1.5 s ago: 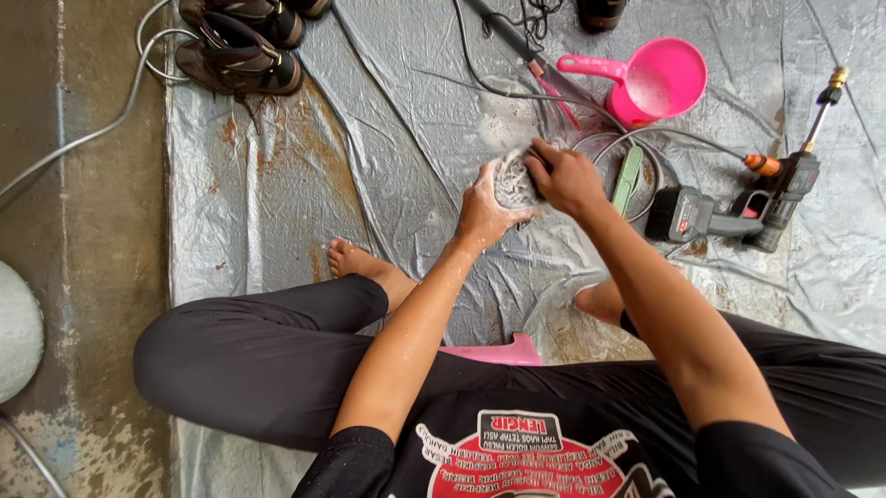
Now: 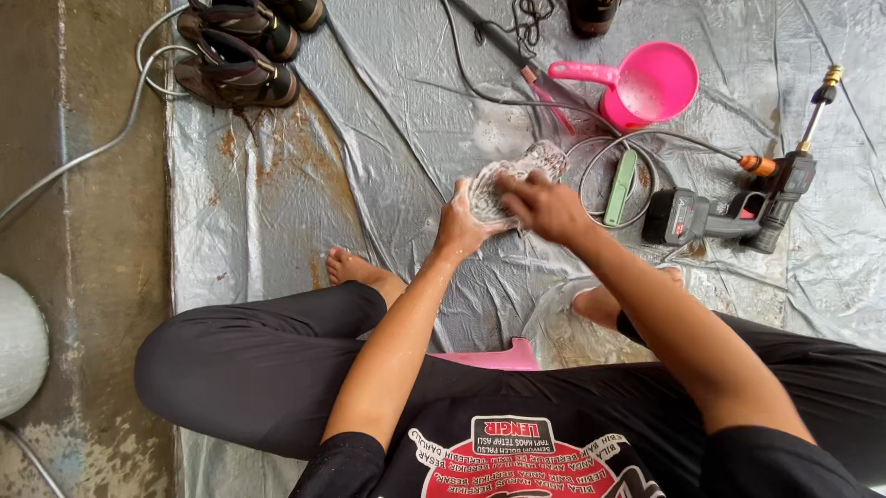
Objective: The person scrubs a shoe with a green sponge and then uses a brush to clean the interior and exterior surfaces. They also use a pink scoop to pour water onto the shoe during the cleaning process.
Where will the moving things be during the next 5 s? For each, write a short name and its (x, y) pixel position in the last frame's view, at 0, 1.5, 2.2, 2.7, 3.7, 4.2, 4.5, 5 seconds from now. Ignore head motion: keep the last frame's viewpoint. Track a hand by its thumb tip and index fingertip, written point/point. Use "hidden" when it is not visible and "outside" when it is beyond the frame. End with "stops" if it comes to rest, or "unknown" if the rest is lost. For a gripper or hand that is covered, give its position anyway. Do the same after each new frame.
dark brown scrub brush: (507, 194) (494, 212) (484, 205) (501, 207) (530, 169) (526, 165) (517, 185) (530, 172)
right hand: (504, 205)/(497, 182) (481, 212)/(477, 191) (476, 195)/(473, 180) (487, 212)/(481, 190) (512, 174)/(518, 153) (513, 171)/(518, 152) (507, 192)/(506, 173) (512, 174)/(515, 156)

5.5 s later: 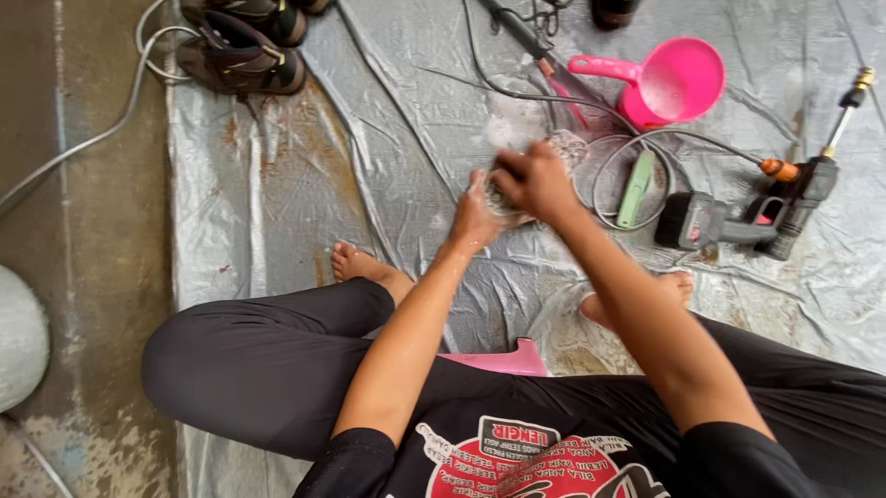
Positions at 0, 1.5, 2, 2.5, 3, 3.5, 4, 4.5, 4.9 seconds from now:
dark brown scrub brush: (507, 176) (541, 160) (525, 153) (499, 194) (643, 112) (549, 131) (513, 175) (524, 168) (505, 159)
left hand: (527, 219)/(493, 182) (527, 225)/(490, 173) (529, 218)/(491, 168) (520, 219)/(488, 168) (532, 214)/(492, 159) (522, 213)/(494, 157) (525, 221)/(492, 170) (538, 221)/(501, 169) (523, 220)/(493, 175)
right hand: (498, 180)/(496, 161) (521, 166)/(521, 153) (506, 164)/(509, 147) (489, 196)/(483, 178) (634, 105)/(644, 103) (550, 142)/(548, 132) (511, 181)/(511, 161) (521, 173)/(529, 167) (494, 182)/(515, 183)

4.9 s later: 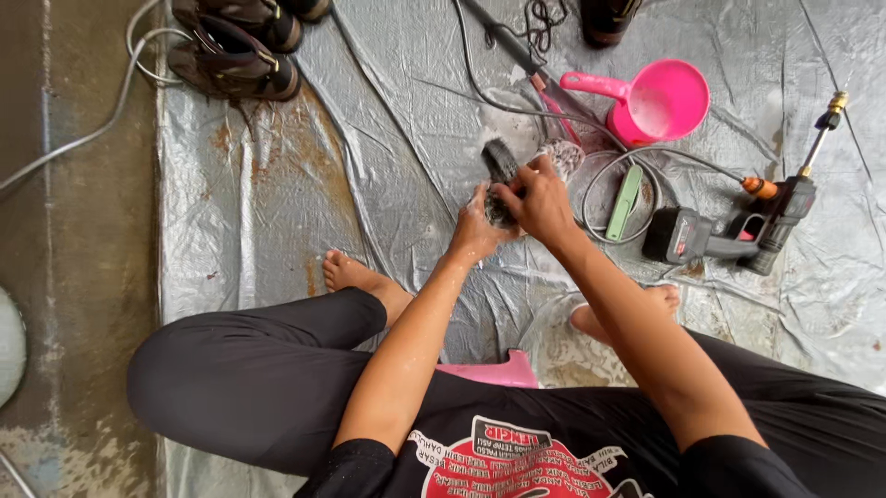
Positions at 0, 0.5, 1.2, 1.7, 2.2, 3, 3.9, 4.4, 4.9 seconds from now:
dark brown scrub brush: (504, 167) (520, 176) (494, 203) (511, 192) (553, 172) (553, 171) (561, 160) (549, 141) (555, 134)
left hand: (520, 228)/(491, 183) (531, 230)/(494, 182) (522, 231)/(492, 190) (525, 225)/(496, 179) (532, 227)/(497, 183) (529, 231)/(494, 181) (513, 253)/(480, 202) (525, 251)/(487, 198) (525, 246)/(479, 199)
right hand: (492, 190)/(513, 192) (513, 198)/(540, 172) (504, 213)/(500, 195) (519, 212)/(516, 192) (542, 190)/(543, 175) (539, 192)/(546, 183) (555, 177)/(564, 167) (542, 160)/(550, 150) (547, 162)/(554, 154)

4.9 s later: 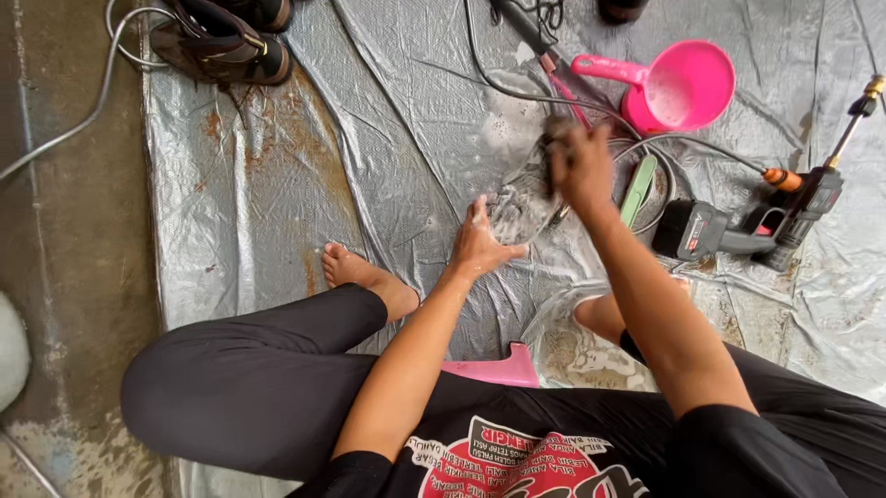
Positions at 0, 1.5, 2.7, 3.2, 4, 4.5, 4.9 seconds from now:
soapy brown hiking boot: (526, 198) (512, 208) (512, 193) (484, 190) (491, 183) (504, 172) (491, 180)
dark brown scrub brush: (559, 137) (540, 153) (638, 121) (580, 171) (578, 189) stops
pink toothbrush: (566, 91) (566, 91) (566, 91) (566, 91) (585, 123) (682, 107) (685, 99)
left hand: (526, 255)/(479, 203) (488, 224)/(473, 220) (463, 204)/(479, 220) (448, 203)/(420, 219) (497, 207)/(488, 173) (497, 198)/(487, 184) (468, 155)/(480, 163)
right hand: (550, 166)/(558, 157) (535, 165)/(539, 155) (637, 119)/(653, 123) (572, 185)/(591, 171) (613, 128)/(621, 135) (694, 120)/(691, 110) (693, 119)/(689, 119)

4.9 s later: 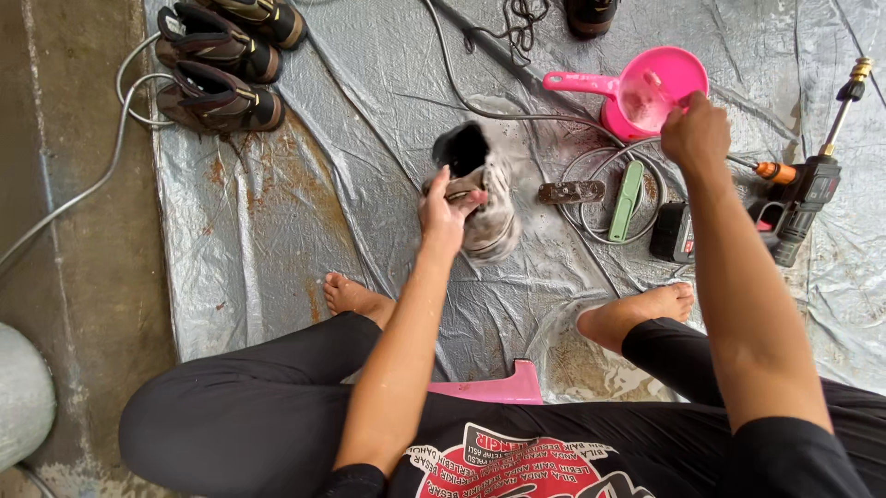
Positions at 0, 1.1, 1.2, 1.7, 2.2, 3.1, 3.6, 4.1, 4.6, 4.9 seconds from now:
soapy brown hiking boot: (476, 191) (466, 188) (469, 197) (480, 199) (479, 202) (491, 173) (480, 165) (487, 165) (482, 168) (495, 189)
pink toothbrush: (663, 91) (646, 109) (645, 110) (655, 105) (655, 113) (654, 117) (652, 112) (653, 118) (658, 119) (662, 108)
left hand: (451, 168)/(465, 175) (476, 186)/(460, 184) (475, 192)/(458, 182) (475, 192)/(454, 193) (486, 194)/(473, 195) (495, 175)/(482, 176) (466, 165)/(468, 168) (487, 173)/(472, 181) (468, 177)/(464, 168) (480, 179)/(479, 172)
right hand: (677, 110)/(675, 109) (663, 119)/(668, 132) (662, 111)/(669, 127) (677, 118)/(674, 114) (683, 126)/(674, 116) (676, 125)/(666, 122) (672, 129)/(665, 118) (677, 123)/(674, 135) (670, 131)/(667, 125) (670, 125)/(665, 119)

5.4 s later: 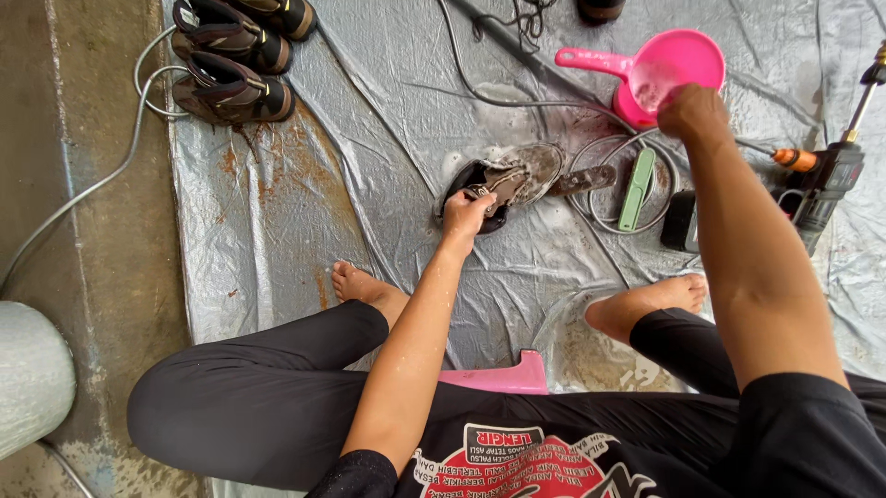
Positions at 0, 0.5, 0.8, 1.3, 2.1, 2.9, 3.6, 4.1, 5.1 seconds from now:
pink toothbrush: (656, 100) (588, 168) (514, 197) (518, 195) (494, 193) (507, 193) (496, 201) (491, 191) (502, 194)
left hand: (498, 196)/(482, 189) (490, 180)/(487, 182) (492, 172)/(492, 179) (479, 173)/(485, 179) (475, 171)/(486, 174) (472, 169)/(482, 170) (473, 161)/(482, 171) (482, 176)/(481, 182) (472, 208)/(479, 177)
right hand: (672, 109)/(675, 105) (605, 188)/(596, 192) (527, 211)/(524, 201) (523, 212)/(520, 203) (506, 213)/(503, 206) (518, 204)/(521, 201) (515, 206)/(517, 208) (512, 200)/(514, 199) (516, 207)/(522, 207)

